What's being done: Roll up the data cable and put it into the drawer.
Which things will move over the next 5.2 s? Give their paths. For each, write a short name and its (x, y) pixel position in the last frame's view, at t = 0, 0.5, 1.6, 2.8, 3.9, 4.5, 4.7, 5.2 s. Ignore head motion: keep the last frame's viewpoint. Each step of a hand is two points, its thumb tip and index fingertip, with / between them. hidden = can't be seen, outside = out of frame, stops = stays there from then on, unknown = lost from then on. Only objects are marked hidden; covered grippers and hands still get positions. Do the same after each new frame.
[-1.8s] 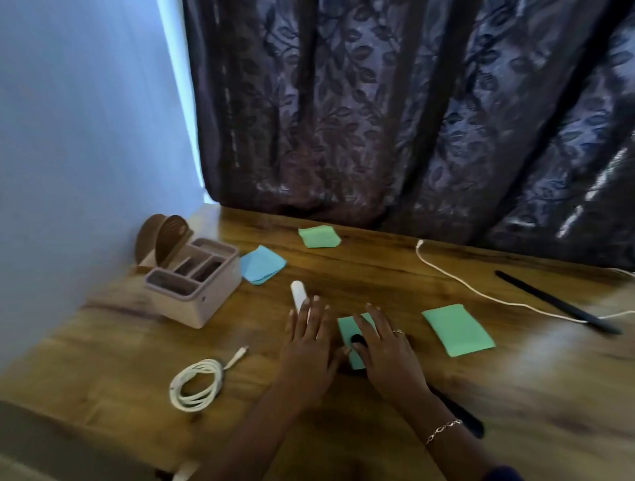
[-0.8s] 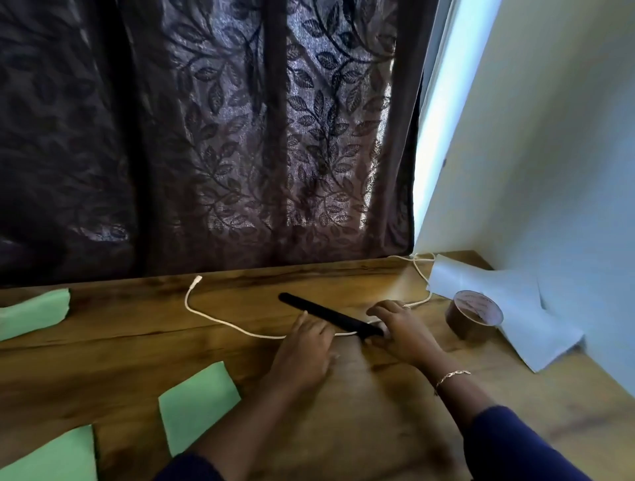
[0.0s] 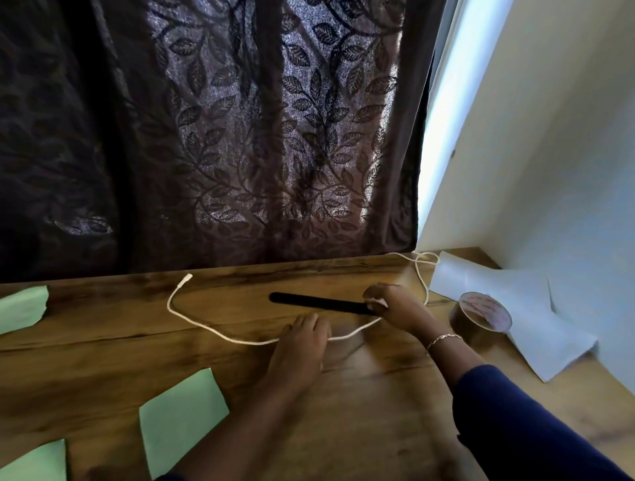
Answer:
white data cable: (342, 337) (348, 237) (115, 253) (103, 322) (118, 265) (195, 262) (152, 296) (182, 187)
left hand: (316, 341)/(332, 323) (252, 271)/(266, 266) outside outside outside outside unknown
right hand: (370, 302)/(363, 294) (407, 250)/(405, 253) (253, 404)/(310, 419) (21, 429)/(13, 448) outside unknown

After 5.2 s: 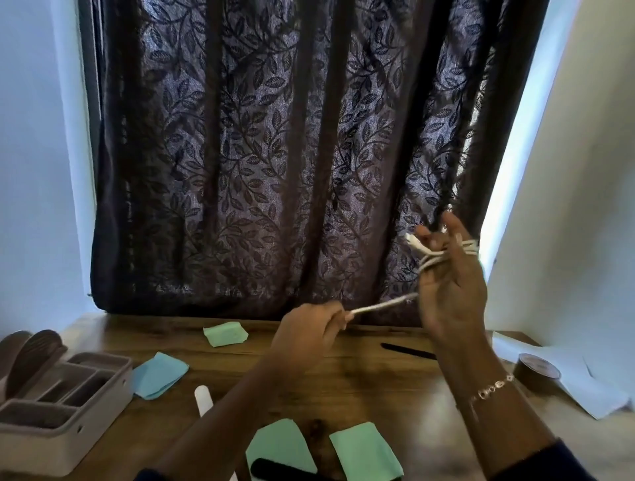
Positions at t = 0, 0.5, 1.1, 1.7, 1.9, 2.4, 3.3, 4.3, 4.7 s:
white data cable: (444, 253) (364, 365) (376, 310) (338, 356) (338, 355) (334, 360) (339, 395) (327, 394) (318, 392)
left hand: (354, 309)/(345, 322) (345, 292)/(332, 296) (344, 360)/(340, 361) (340, 357)/(318, 351) (326, 355)/(318, 357) (325, 371)/(325, 354) (324, 375)/(334, 371) (323, 426)/(318, 376) (309, 373)/(325, 380)
right hand: (446, 233)/(441, 218) (347, 331)/(348, 377) (357, 296)/(341, 309) (339, 330)/(308, 333) (341, 333)/(310, 331) (342, 339)/(307, 340) (329, 358)/(326, 345) (320, 378)/(322, 345) (326, 381)/(321, 365)

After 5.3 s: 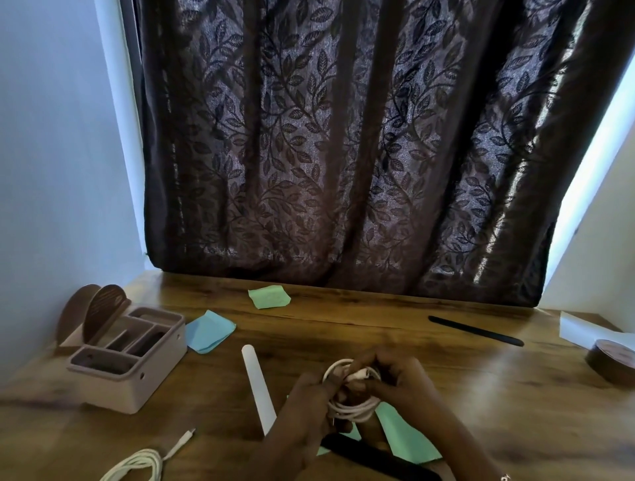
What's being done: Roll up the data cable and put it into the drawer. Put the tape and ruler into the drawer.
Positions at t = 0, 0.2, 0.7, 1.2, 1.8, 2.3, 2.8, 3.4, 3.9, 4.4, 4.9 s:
white data cable: (351, 390) (353, 395) (327, 394) (266, 457) outside outside stops
left hand: (342, 366)/(349, 377) (341, 376)/(340, 376) (315, 377)/(312, 359) (252, 422)/(252, 408) outside/(196, 476) (199, 473)/(198, 468) (205, 477)/(189, 475) (219, 447)/(198, 412) (359, 428)/(338, 391) (526, 418)/(493, 409) (621, 358)/(589, 343)
right hand: (348, 384)/(347, 372) (355, 360)/(356, 365) (325, 371)/(321, 349) (262, 422)/(263, 418) (199, 468)/(201, 444) (206, 456)/(204, 418) (208, 462)/(201, 433) (249, 427)/(251, 420) (369, 423)/(366, 382) (548, 429)/(532, 406) outside

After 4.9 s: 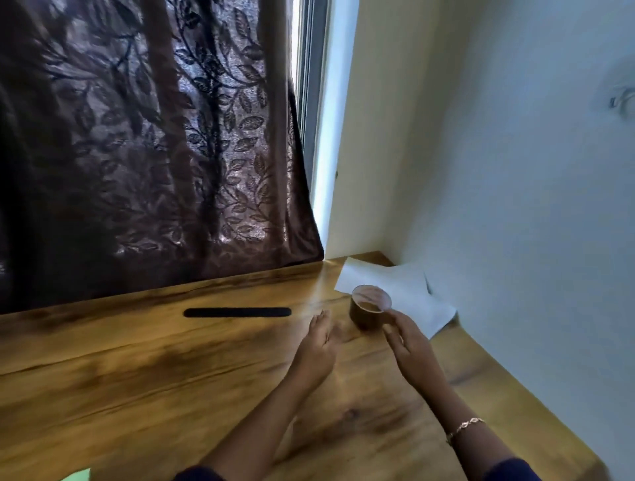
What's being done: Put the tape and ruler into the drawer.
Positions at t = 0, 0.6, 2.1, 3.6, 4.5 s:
brown tape roll: (369, 306) (366, 306) outside outside outside
left hand: (343, 320)/(329, 305) (342, 265)/(365, 292) outside unknown
right hand: (380, 326)/(380, 313) (386, 281)/(378, 289) outside outside unknown

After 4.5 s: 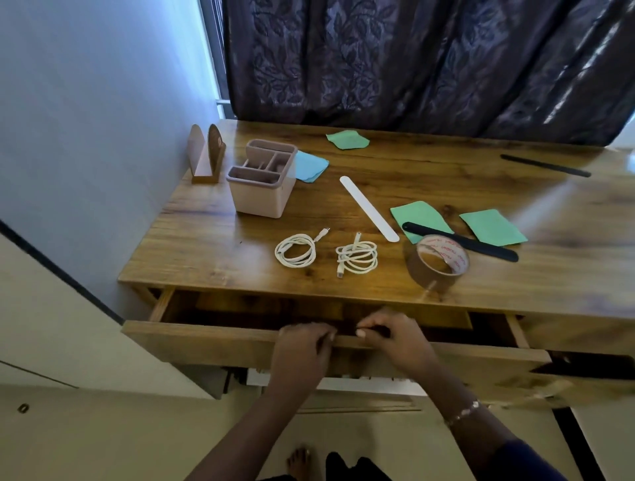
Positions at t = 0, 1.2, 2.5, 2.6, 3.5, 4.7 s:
brown tape roll: (438, 262) (438, 262) (442, 266) (453, 280) (492, 464) (482, 463)
wooden desk drawer: (335, 337) (338, 430) (322, 413) stops
left hand: (334, 329)/(339, 332) outside (428, 225)/(425, 246) (429, 232)/(429, 252) (492, 440)/(483, 447) (340, 240)/(334, 240)
right hand: (358, 332)/(353, 330) outside (439, 286)/(462, 233) (452, 301)/(471, 241) outside/(497, 433) (392, 253)/(386, 249)

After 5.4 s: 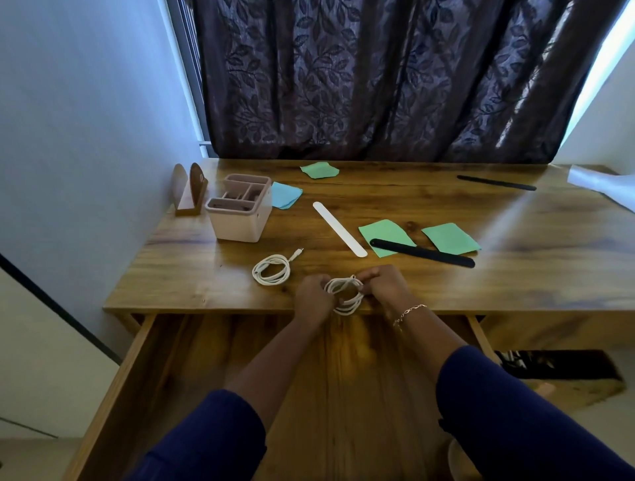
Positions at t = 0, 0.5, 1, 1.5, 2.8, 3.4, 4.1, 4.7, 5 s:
white data cable: (343, 295) (379, 411) outside outside outside outside outside outside hidden
white data cable: (271, 270) (271, 270) (271, 270) (271, 270) (275, 322) outside (305, 450) stops
wooden desk drawer: (313, 407) (313, 407) (313, 407) (313, 407) (313, 407) (313, 407) (317, 428) (323, 397) (320, 370)
left hand: (343, 301)/(337, 283) (367, 413)/(363, 381) (377, 470)/(378, 453) (329, 388)/(326, 366) (263, 320)/(269, 307) (296, 466)/(299, 463) (299, 472)/(292, 466) (301, 402)/(295, 371) (323, 401)/(303, 328)
right hand: (361, 288)/(352, 282) (404, 403)/(396, 395) (412, 460)/(413, 456) (398, 387)/(381, 372) (310, 315)/(297, 307) (336, 471)/(327, 463) (318, 462)/(316, 435) (301, 436)/(305, 381) (314, 408)/(315, 332)

